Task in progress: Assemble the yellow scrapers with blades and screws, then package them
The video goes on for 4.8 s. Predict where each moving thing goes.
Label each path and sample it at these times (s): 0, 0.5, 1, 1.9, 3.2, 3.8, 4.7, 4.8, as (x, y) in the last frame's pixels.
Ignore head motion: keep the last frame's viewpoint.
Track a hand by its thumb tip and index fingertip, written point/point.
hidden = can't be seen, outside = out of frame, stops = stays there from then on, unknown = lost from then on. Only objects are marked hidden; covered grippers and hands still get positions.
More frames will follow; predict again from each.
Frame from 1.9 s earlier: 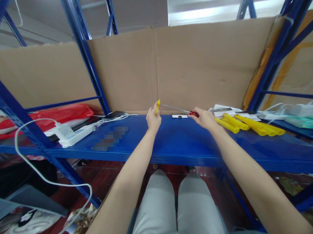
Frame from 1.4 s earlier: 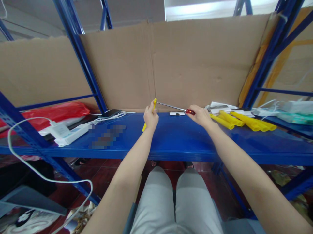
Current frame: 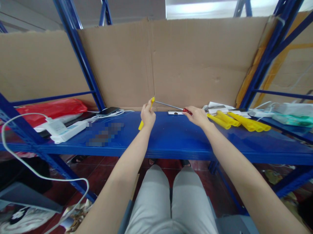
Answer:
red-handled screwdriver: (181, 109) (178, 113) (178, 116) stops
right hand: (183, 112)/(182, 110) (179, 116)/(182, 117) (176, 120)/(182, 118) (178, 118)/(180, 120) (177, 120)/(183, 119) (177, 119)/(179, 120) (177, 120)/(180, 119) (177, 120)/(181, 118)

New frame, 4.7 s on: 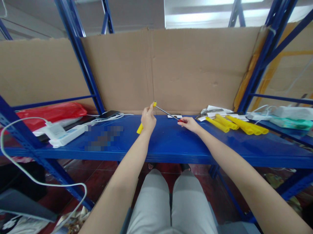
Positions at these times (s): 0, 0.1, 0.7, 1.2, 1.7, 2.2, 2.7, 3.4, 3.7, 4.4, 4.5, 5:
yellow T-shaped scraper: (148, 116) (148, 116) (148, 117) (148, 117) (148, 117) (147, 116) (148, 117) (148, 117) (149, 117) (151, 121) (150, 122) (151, 126)
red-handled screwdriver: (177, 118) (178, 119) (177, 118) (177, 118) (177, 118) (177, 118) (177, 119) (177, 119) (178, 119) (184, 121) (185, 121) (194, 121)
left hand: (151, 113)/(153, 103) (151, 113)/(153, 103) (150, 114)/(153, 103) (151, 113)/(153, 103) (151, 113)/(153, 103) (150, 113)/(153, 103) (151, 113)/(153, 103) (152, 113)/(153, 103) (152, 113)/(153, 103) (155, 118)/(159, 109) (154, 118)/(158, 110) (157, 124)/(161, 118)
right hand: (176, 123)/(179, 123) (176, 123)/(180, 122) (177, 123)/(179, 123) (177, 123)/(181, 123) (177, 124)/(182, 121) (177, 123)/(179, 123) (177, 124)/(181, 122) (177, 123)/(180, 124) (177, 123)/(180, 123) (184, 124)/(186, 123) (185, 124)/(187, 123) (193, 122)/(195, 122)

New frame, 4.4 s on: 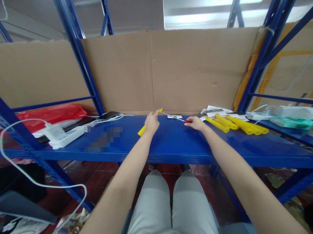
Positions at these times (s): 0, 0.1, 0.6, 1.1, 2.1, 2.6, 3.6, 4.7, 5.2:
yellow T-shaped scraper: (151, 122) (150, 122) (151, 127) (157, 124) (164, 128) stops
red-handled screwdriver: (184, 121) (185, 121) (194, 121) (195, 123) (193, 123) (194, 123) hidden (198, 125) (198, 125)
left hand: (155, 118)/(159, 110) (154, 119)/(158, 111) (157, 125)/(161, 118) (160, 127)/(160, 122) (163, 123)/(165, 123) unknown
right hand: (184, 124)/(186, 124) (185, 124)/(187, 124) (193, 123)/(195, 123) (195, 124)/(196, 121) (191, 123)/(196, 122) (192, 123)/(197, 121) (185, 122)/(185, 117) (174, 118)/(175, 118) (176, 119)/(179, 118)

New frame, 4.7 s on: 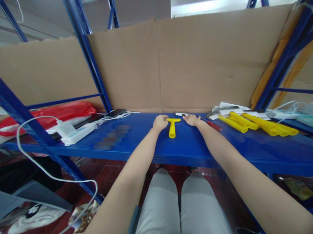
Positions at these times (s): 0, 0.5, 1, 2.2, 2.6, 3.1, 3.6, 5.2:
yellow T-shaped scraper: (173, 127) (173, 127) (173, 127) (172, 124) (172, 124) (170, 123) (166, 119) hidden
black and white card sleeve: (182, 114) (185, 116) (187, 117) (189, 115) (188, 111) (182, 110) (179, 113) (170, 114)
left hand: (164, 120)/(168, 117) (164, 120)/(168, 117) (164, 119)/(168, 117) (171, 120)/(172, 121) (176, 122)/(170, 128) (173, 122)/(169, 127) (167, 115)/(168, 119) unknown
right hand: (183, 116)/(183, 115) (185, 116)/(188, 116) (189, 117)/(193, 115) (191, 116)/(198, 110) (188, 111)/(197, 105) (182, 110)/(189, 106) (181, 112)/(186, 108) (173, 114)/(180, 113)

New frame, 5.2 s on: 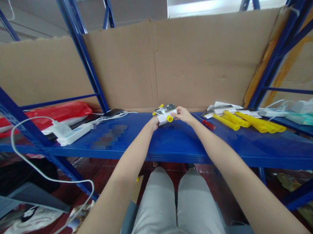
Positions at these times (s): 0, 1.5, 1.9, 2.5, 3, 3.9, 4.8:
yellow T-shaped scraper: hidden (163, 112) (165, 110) (176, 106) (173, 108) (164, 115) (170, 122)
black and white card sleeve: (166, 114) (164, 114) (168, 110) (176, 106) (174, 107) (157, 106) (163, 112)
right hand: (169, 114)/(176, 112) (161, 116)/(164, 116) (167, 111)/(169, 111) (175, 107)/(177, 106) (173, 108)/(175, 107) (164, 124)/(164, 115) (165, 117)/(165, 120)

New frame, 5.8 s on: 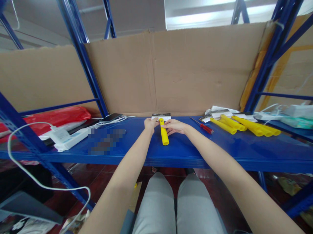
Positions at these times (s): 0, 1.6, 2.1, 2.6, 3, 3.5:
yellow T-shaped scraper: (164, 131) (243, 116) (242, 123) (242, 123) (242, 123) hidden
black and white card sleeve: (161, 118) (231, 111) hidden hidden hidden hidden
left hand: (159, 117)/(155, 117) (164, 126)/(167, 124) (158, 126)/(161, 126) (145, 119)/(138, 114) (141, 121)/(132, 118) (147, 123)/(146, 118)
right hand: (160, 127)/(164, 125) (236, 109)/(234, 109) (229, 118)/(230, 118) unknown

